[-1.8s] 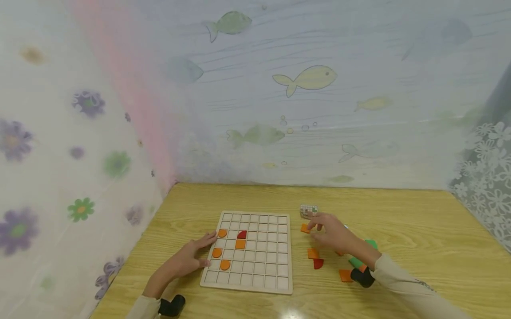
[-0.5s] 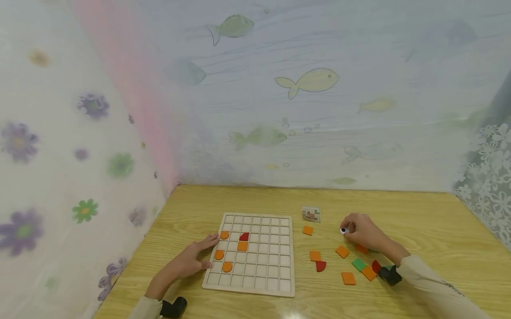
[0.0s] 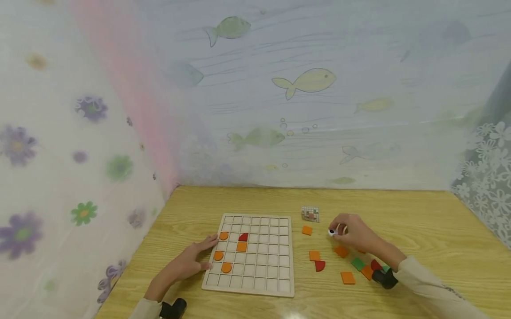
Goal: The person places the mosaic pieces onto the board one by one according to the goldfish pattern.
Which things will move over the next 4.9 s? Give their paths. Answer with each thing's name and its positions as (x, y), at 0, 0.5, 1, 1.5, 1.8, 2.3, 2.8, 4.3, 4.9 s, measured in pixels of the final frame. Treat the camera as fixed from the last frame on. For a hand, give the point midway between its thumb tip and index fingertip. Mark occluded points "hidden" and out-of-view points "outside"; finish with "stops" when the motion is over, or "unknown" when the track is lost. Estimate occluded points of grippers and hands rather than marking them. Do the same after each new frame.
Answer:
white round eye piece: (332, 232) (313, 242) (293, 249) (273, 250) (261, 251) (245, 255) (239, 258) stops
right hand: (328, 233) (310, 243) (289, 250) (270, 251) (258, 253) (241, 257) (237, 258) (304, 257) (316, 268)

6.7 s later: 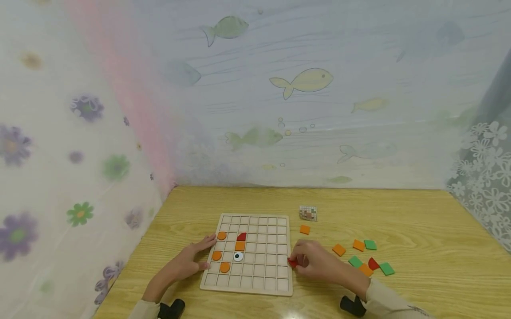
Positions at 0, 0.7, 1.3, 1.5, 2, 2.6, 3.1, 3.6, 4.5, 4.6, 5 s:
red quarter-circle piece: (293, 262) (266, 261) (249, 265) (243, 266) (236, 268) stops
right hand: (291, 265) (264, 264) (247, 268) (241, 269) (234, 273) (234, 270) (251, 267) (283, 258) (311, 254) stops

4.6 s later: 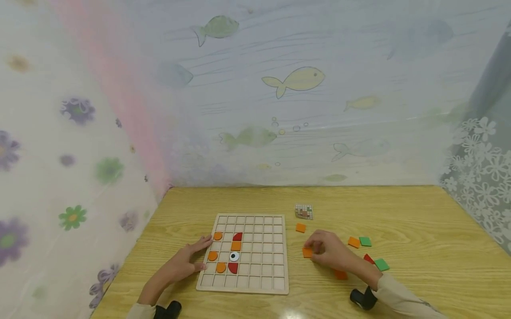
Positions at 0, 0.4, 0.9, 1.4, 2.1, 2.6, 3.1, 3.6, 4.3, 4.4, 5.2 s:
orange square piece: (308, 253) (306, 253) (296, 253) (273, 258) (253, 264) (245, 270) stops
right hand: (305, 253) (303, 254) (294, 253) (272, 258) (250, 267) (242, 271) (241, 269) (259, 267) (297, 261) (301, 261) (326, 267)

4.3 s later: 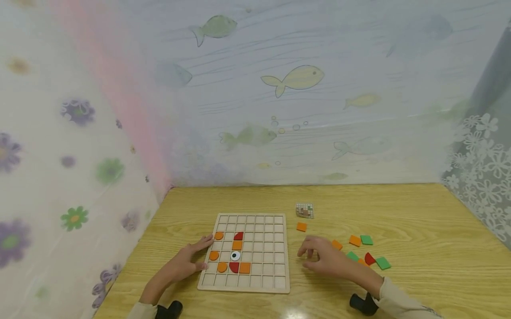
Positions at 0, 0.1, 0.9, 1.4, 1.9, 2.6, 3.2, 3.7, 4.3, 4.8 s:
orange square piece: hidden hidden hidden (342, 272) (341, 271) (323, 264) (297, 260) (280, 263) (260, 268) (256, 269)
right hand: (297, 260) (302, 260) (327, 266) (338, 274) (338, 272) (319, 265) (293, 261) (277, 264) (257, 270) (253, 270)

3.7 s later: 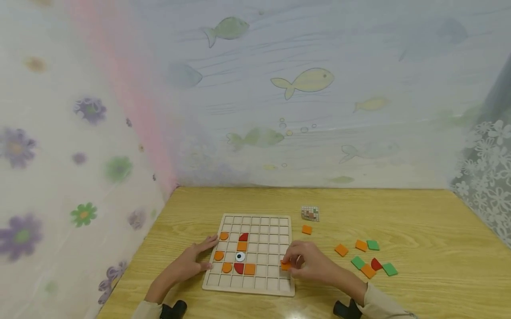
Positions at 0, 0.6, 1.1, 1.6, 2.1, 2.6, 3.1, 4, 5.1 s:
orange square piece: (286, 265) (264, 270) stops
orange square piece: (341, 250) (341, 250) (341, 250) (341, 250) (341, 250) (341, 250) (341, 250) (333, 249) (287, 251)
right hand: (283, 267) (262, 271) (258, 271) (275, 267) (303, 257) (326, 252) (338, 254) (332, 250) (287, 252)

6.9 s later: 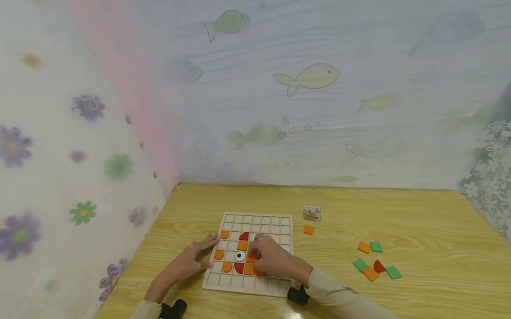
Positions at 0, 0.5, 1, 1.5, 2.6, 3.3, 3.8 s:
orange square piece: (308, 229) (308, 229) (308, 229) (308, 229) (307, 233) (304, 238) (295, 243)
right hand: (250, 260) (251, 258) (267, 244) (295, 235) (305, 235) (302, 239) (293, 245)

